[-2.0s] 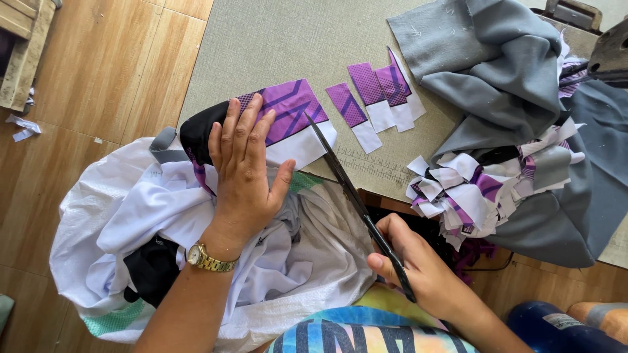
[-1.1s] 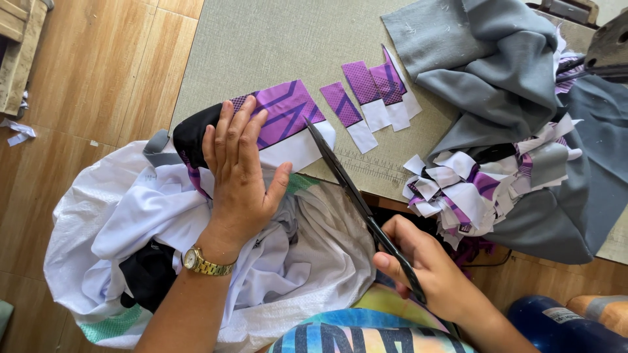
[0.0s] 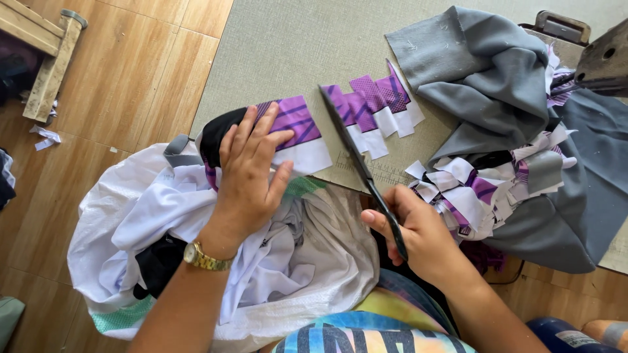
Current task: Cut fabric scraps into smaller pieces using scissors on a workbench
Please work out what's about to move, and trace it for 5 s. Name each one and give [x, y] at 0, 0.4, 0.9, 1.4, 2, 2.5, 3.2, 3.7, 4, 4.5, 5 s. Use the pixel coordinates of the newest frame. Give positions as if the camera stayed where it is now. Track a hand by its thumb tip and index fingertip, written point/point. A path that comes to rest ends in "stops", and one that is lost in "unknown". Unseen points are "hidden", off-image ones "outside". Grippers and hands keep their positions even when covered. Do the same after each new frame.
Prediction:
black scissors: [368, 179] [365, 190] [373, 191] [377, 189] [372, 185] [388, 210] [377, 219] [379, 218] [365, 201] [352, 180] [346, 169]
long purple, black and white fabric strip: [260, 140] [272, 138] [277, 159] [265, 178] [251, 150] [255, 126] [257, 136] [258, 134] [256, 135] [264, 130] [264, 132]
left hand: [289, 162]/[293, 137] [242, 140]/[226, 100] [226, 220]/[207, 223] [191, 248]/[193, 252] [141, 184]/[125, 166] [271, 146]/[272, 120] [287, 161]/[278, 138] [290, 163]/[272, 121] stops
right hand: [362, 216]/[382, 221] [365, 233]/[387, 240] [372, 229]/[394, 233] [376, 225]/[398, 231] [369, 221]/[389, 228] [400, 256]/[410, 250] [386, 264]/[392, 259] [389, 261]/[400, 261] [371, 238]/[384, 239] [358, 224]/[379, 228] [345, 208]/[372, 214]

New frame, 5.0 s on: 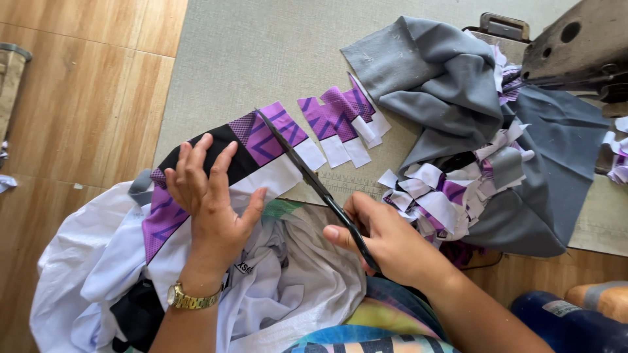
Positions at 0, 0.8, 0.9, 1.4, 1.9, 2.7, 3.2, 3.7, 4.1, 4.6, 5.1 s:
black scissors: [320, 189] [377, 246] [370, 248] [346, 234] [328, 216] [313, 206] [347, 192] [363, 267] [332, 242] [323, 228] [310, 218]
long purple, black and white fabric strip: [232, 162] [212, 177] [211, 178] [208, 189] [205, 194] [206, 195] [198, 192] [202, 193] stops
bunch of small purple and white fabric pieces: [342, 121] [342, 121] [342, 121] [342, 121] [342, 121] [342, 121] [342, 127] [330, 134] stops
left hand: [263, 190]/[235, 145] [266, 182]/[230, 141] [268, 183]/[232, 142] [271, 185]/[210, 142] [273, 186]/[210, 143] [273, 187]/[209, 143] [250, 183]/[241, 164] [254, 181]/[214, 146] [255, 182]/[199, 144] [265, 191]/[200, 145] [263, 193]/[202, 146]
right hand: [324, 230]/[352, 231] [406, 302]/[410, 293] [402, 307]/[405, 297] [358, 277]/[373, 270] [342, 259]/[357, 256] [320, 240]/[344, 242] [352, 226]/[373, 229] [387, 323]/[397, 313] [345, 287]/[359, 278] [336, 275]/[352, 267] [321, 264]/[342, 256]

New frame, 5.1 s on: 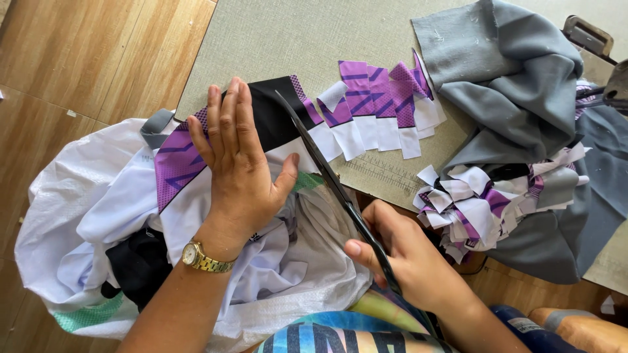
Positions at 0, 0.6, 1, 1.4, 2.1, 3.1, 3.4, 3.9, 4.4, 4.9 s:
black scissors: [341, 194] [330, 181] [392, 178] [384, 242] [361, 224] [341, 195] [338, 191] [374, 180] [390, 253] [358, 226]
long purple, black and white fabric strip: [234, 147] [232, 144] [239, 144] [237, 132] [235, 146] [239, 151] [240, 148] [250, 142] [252, 132] [251, 138]
left hand: [295, 157]/[243, 90] [293, 159]/[245, 92] [286, 146]/[275, 107] [289, 131]/[274, 87] [299, 150]/[246, 86] [304, 161]/[253, 94] [303, 160]/[262, 100] [295, 145]/[295, 115] [295, 139]/[292, 97] [306, 149]/[255, 80]
right hand: [345, 244]/[366, 240] [324, 219]/[358, 222] [390, 220]/[407, 224] [402, 295]/[405, 289] [367, 271]/[383, 269] [343, 240]/[362, 241] [340, 234]/[359, 235] [370, 221]/[386, 225] [415, 312]/[412, 299] [364, 270]/[371, 265]

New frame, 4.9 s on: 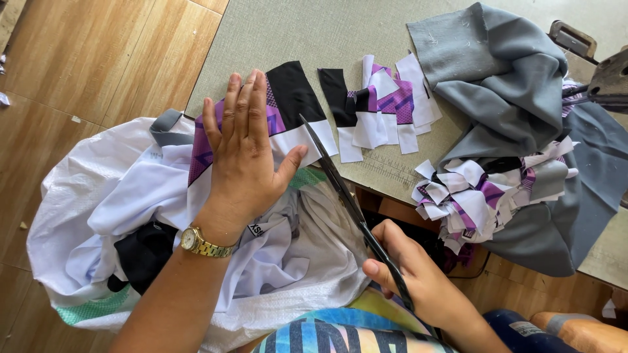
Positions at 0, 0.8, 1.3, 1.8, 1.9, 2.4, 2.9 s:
black scissors: [359, 220] [347, 200] [332, 177] [328, 165] [334, 167] [446, 199] [492, 237]
left hand: [308, 146]/[261, 79] [308, 148]/[259, 78] [308, 149]/[258, 78] [308, 149]/[261, 81] [307, 150]/[265, 80] [291, 130]/[271, 77] [248, 126]/[266, 102]
right hand: [365, 261]/[372, 258] [347, 240]/[365, 242] [330, 217]/[353, 221] [319, 203]/[351, 209] [325, 203]/[352, 210] [448, 241]/[453, 253] [505, 283]/[494, 289]

